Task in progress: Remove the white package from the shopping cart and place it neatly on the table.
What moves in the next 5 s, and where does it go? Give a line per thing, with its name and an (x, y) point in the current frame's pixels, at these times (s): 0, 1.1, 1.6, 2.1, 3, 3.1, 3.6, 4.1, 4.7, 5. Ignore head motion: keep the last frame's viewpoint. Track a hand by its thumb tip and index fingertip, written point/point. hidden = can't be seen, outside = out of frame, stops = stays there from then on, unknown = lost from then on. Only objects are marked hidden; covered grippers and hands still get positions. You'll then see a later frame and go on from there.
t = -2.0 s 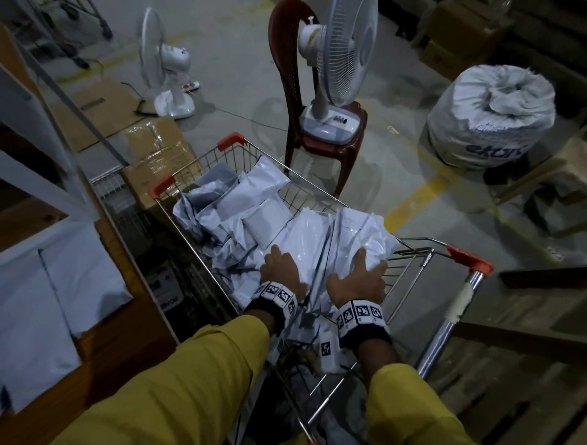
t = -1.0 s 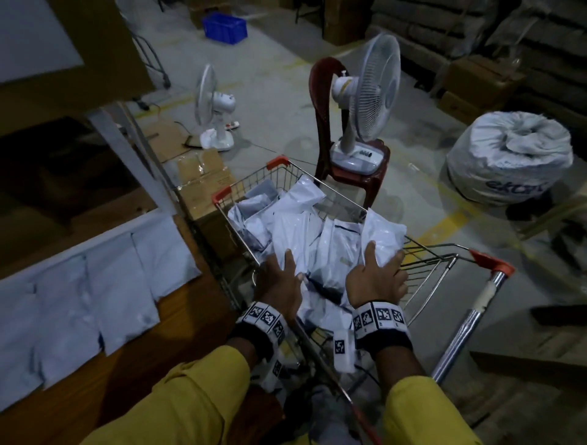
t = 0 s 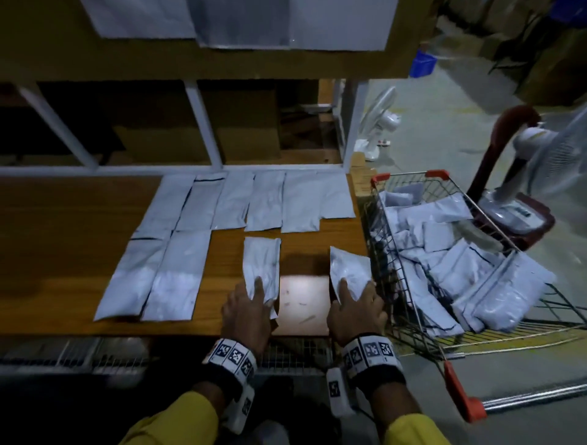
white plastic package: (261, 270) (230, 267) (228, 265) (221, 264) stops
white plastic package: (350, 273) (273, 271) (265, 263) (260, 264) stops
left hand: (270, 301)/(259, 278) (228, 295)/(225, 266) (229, 293)/(224, 263) (245, 253)/(237, 220) (466, 237)/(465, 203) (467, 240)/(467, 207) (452, 275)/(448, 267) (455, 277)/(453, 262) (457, 284)/(454, 266) (444, 281)/(442, 268)
right hand: (334, 300)/(344, 278) (255, 297)/(270, 265) (247, 286)/(261, 257) (272, 263)/(296, 244) (495, 263)/(518, 263) (495, 270)/(519, 270) (479, 287)/(520, 288) (486, 295)/(531, 283) stops

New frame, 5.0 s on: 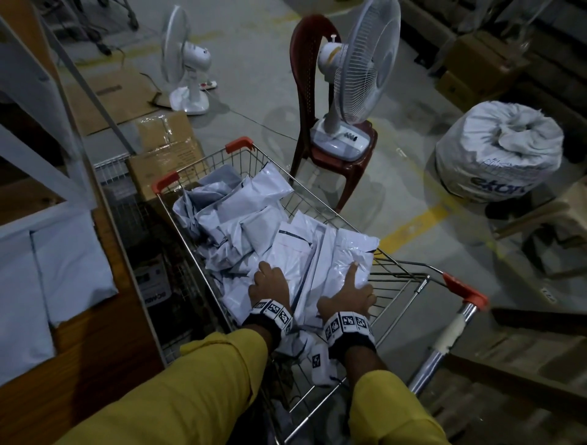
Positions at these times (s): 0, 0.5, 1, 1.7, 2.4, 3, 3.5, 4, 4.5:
white plastic package: (289, 257) (270, 263) (194, 276) outside outside (58, 436) (47, 424) stops
white plastic package: (350, 262) (354, 261) (318, 259) (160, 356) (140, 374) (125, 388) (105, 375) stops
left hand: (281, 294)/(276, 277) (275, 302)/(257, 281) (219, 334)/(184, 308) outside outside outside outside (210, 354)/(200, 313) (275, 299)/(278, 268)
right hand: (321, 299)/(357, 264) (314, 295)/(359, 265) (282, 301)/(326, 259) outside/(139, 377) outside/(117, 387) outside/(107, 392) (92, 442)/(131, 367) (264, 328)/(288, 304) (306, 291)/(333, 265)

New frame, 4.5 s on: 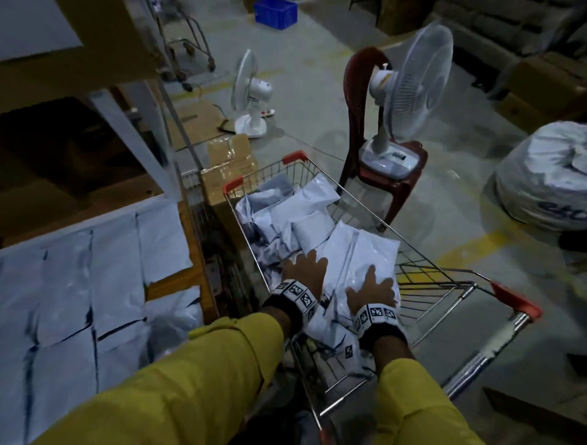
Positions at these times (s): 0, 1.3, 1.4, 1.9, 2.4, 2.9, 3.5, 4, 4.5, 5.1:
white plastic package: (336, 255) (336, 250) (334, 251) (313, 242) (280, 246) (163, 302) outside outside outside outside
white plastic package: (372, 266) (384, 261) (382, 259) (378, 260) (373, 253) (327, 266) (161, 287) (85, 290) (51, 277) (46, 284)
left hand: (318, 288)/(323, 261) (324, 301)/(325, 285) (323, 297)/(324, 285) (301, 275)/(298, 273) (268, 275)/(263, 276) (181, 326)/(165, 334) outside outside outside outside
right hand: (348, 286)/(375, 266) (380, 275)/(396, 258) (378, 276)/(392, 258) (371, 281)/(382, 263) (359, 284)/(370, 266) (297, 320)/(317, 290) (96, 371)/(120, 322) (13, 373)/(35, 329) outside outside

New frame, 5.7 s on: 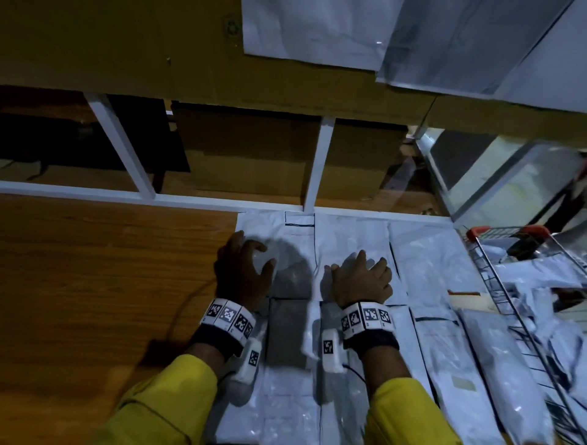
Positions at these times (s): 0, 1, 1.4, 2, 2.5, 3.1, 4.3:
white plastic package: hidden hidden hidden hidden outside (586, 344) outside
left hand: (273, 264)/(264, 253) (571, 381)/(557, 354) outside outside (577, 371)/(564, 345) (581, 370)/(571, 349) outside
right hand: (334, 265)/(366, 252) outside outside outside (585, 372)/outside outside outside

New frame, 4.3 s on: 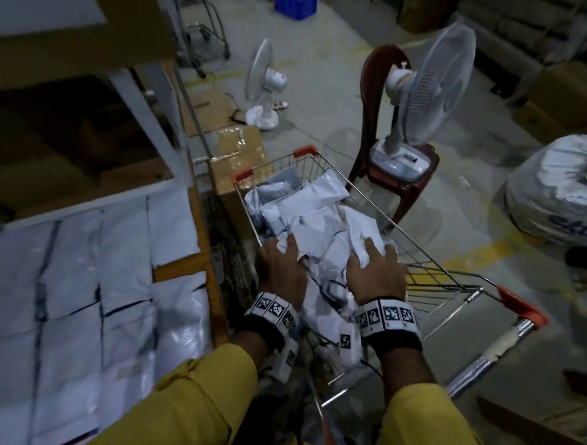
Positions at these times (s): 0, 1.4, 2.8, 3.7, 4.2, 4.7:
white plastic package: (310, 235) (60, 256) (63, 249) (72, 261) stops
white package with small sticker: (363, 234) (160, 199) (160, 230) stops
white plastic package: hidden hidden hidden (333, 238) (333, 238) (346, 246)
white package with black stripe: hidden hidden hidden (355, 262) (355, 262) (374, 266)
left hand: (298, 257)/(288, 233) (61, 283)/(30, 271) (78, 253)/(57, 239) (307, 236)/(298, 214) (343, 271)/(341, 246) (335, 272)/(337, 241)
right hand: (354, 255)/(368, 238) (142, 222)/(169, 198) (145, 234)/(185, 205) (349, 254)/(381, 251) (363, 279)/(392, 266) (356, 284)/(379, 275)

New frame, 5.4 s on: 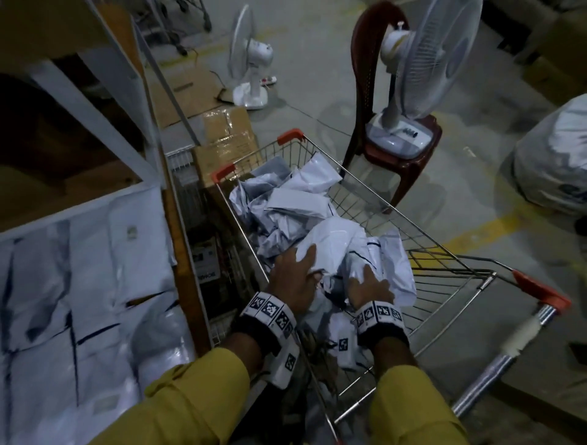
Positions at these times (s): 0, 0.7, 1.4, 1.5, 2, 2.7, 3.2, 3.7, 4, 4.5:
white plastic package: (327, 244) (207, 235) outside outside outside outside outside outside stops
white package with black stripe: (364, 261) (310, 273) (88, 362) (69, 381) outside outside outside outside stops
left hand: (317, 273)/(311, 245) (178, 289)/(173, 252) outside outside outside outside outside outside outside (181, 429)/(179, 378)
right hand: (353, 277)/(369, 266) (296, 302)/(317, 272) (67, 429)/(81, 366) outside/(63, 388) outside outside outside outside outside/(112, 427) (269, 442)/(310, 405)

